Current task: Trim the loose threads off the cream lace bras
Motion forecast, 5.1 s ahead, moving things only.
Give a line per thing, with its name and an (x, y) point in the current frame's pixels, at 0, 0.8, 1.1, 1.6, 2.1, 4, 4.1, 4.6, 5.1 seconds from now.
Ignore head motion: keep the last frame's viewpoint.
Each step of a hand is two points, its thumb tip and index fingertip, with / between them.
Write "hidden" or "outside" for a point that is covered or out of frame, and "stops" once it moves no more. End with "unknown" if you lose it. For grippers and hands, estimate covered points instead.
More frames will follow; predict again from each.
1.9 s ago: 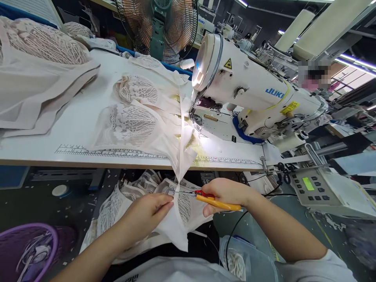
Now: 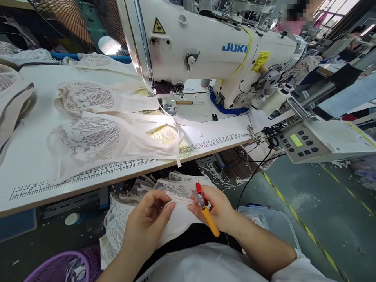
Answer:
orange and red handled scissors: (204, 208) (213, 210) (217, 198) (214, 218) (213, 216) (210, 145) (177, 132) (184, 149) (205, 246)
cream lace bra: (176, 218) (193, 211) (189, 218) (183, 218) (181, 218) (180, 203) stops
cream lace bra: (109, 143) (109, 143) (109, 143) (109, 143) (109, 143) (109, 143) (112, 142) (71, 179) (142, 231)
left hand: (172, 204)/(168, 203) (185, 214)/(196, 202) (197, 205)/(195, 218) (187, 199)/(185, 207) (188, 199)/(184, 208) (91, 182)/(98, 169) (54, 125)/(65, 124) unknown
right hand: (190, 207)/(199, 207) (203, 212)/(207, 210) (204, 214)/(207, 205) (204, 243)/(213, 226) (200, 230)/(216, 222) (200, 147)/(206, 146) (178, 136)/(183, 135) (166, 163)/(171, 157) (198, 259)/(198, 252)

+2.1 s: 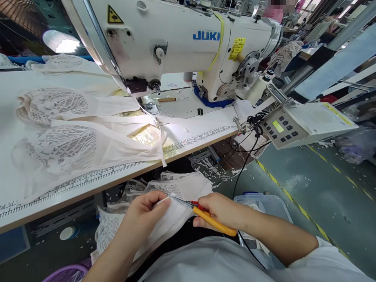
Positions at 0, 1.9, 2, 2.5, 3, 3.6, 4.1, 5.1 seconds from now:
orange and red handled scissors: (203, 212) (193, 142) (157, 132) (162, 150) (193, 245) (158, 252) (170, 201) (151, 194)
cream lace bra: (167, 221) (169, 204) stops
cream lace bra: (85, 150) (85, 150) (87, 151) (33, 200) (127, 241) outside (119, 255) (123, 228)
left hand: (173, 200)/(171, 209) (62, 197)/(73, 183) (7, 141)/(26, 138) unknown
right hand: (190, 229)/(207, 218) (183, 146)/(189, 143) (159, 137)/(165, 134) (144, 167)/(149, 160) (187, 259)/(186, 252) (149, 269)/(148, 259) (164, 227)/(173, 208) (137, 224)/(150, 203)

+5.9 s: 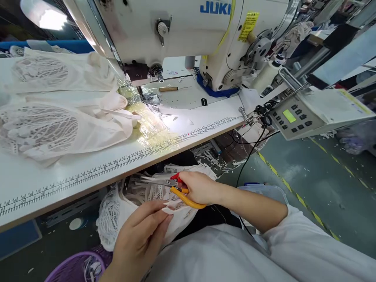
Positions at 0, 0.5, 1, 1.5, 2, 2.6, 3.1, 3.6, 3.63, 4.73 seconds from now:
orange and red handled scissors: (175, 188) (193, 200) (196, 200) (198, 204) (217, 194) (210, 185) (213, 174) (211, 177) (211, 179) (216, 179)
cream lace bra: (173, 219) (162, 214) (165, 212) (166, 211) (183, 210) (175, 205) (187, 206) (181, 204) (181, 204) (177, 203)
left hand: (166, 217)/(172, 220) (150, 204)/(139, 190) (149, 204)/(142, 189) (149, 202)/(149, 189) (186, 201)/(190, 209) (181, 187)/(184, 186) (190, 185)/(193, 189) (190, 185)/(189, 190) (190, 184)/(189, 189) (187, 179)/(182, 185)
right hand: (180, 197)/(182, 189) (179, 219)/(186, 202) (180, 209)/(191, 204) (184, 210)/(200, 205) (196, 209)/(202, 199) (193, 208)/(197, 196) (197, 187)/(200, 180) (200, 197)/(204, 186) (201, 199)/(205, 188) (201, 192)/(214, 185)

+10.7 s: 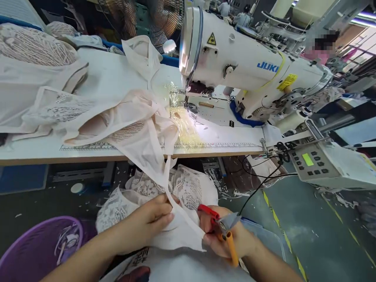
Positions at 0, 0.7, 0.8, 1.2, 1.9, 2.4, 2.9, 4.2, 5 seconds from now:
orange and red handled scissors: (224, 230) (203, 194) (200, 193) (198, 196) (212, 199) (215, 200) (214, 207) (216, 219) (218, 187)
cream lace bra: (176, 229) (158, 230) (157, 232) (155, 232) (184, 205) (179, 205) (175, 210) (150, 211) (194, 204)
right hand: (205, 240)/(210, 237) (200, 212)/(209, 197) (196, 213)/(206, 196) (194, 216)/(204, 196) (198, 205)/(207, 200) (201, 199)/(205, 199) (202, 206)/(206, 208) (204, 219)/(213, 222) (210, 200)/(206, 199)

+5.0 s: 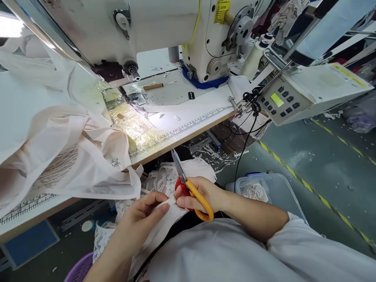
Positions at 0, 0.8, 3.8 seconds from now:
orange and red handled scissors: (188, 185) (199, 207) (252, 148)
cream lace bra: (164, 219) (158, 220) (157, 217)
left hand: (170, 204)/(170, 207) (162, 197)/(160, 205) (94, 277)/(108, 248)
right hand: (175, 210)/(180, 203) (189, 234)/(203, 212) (234, 148)/(239, 147)

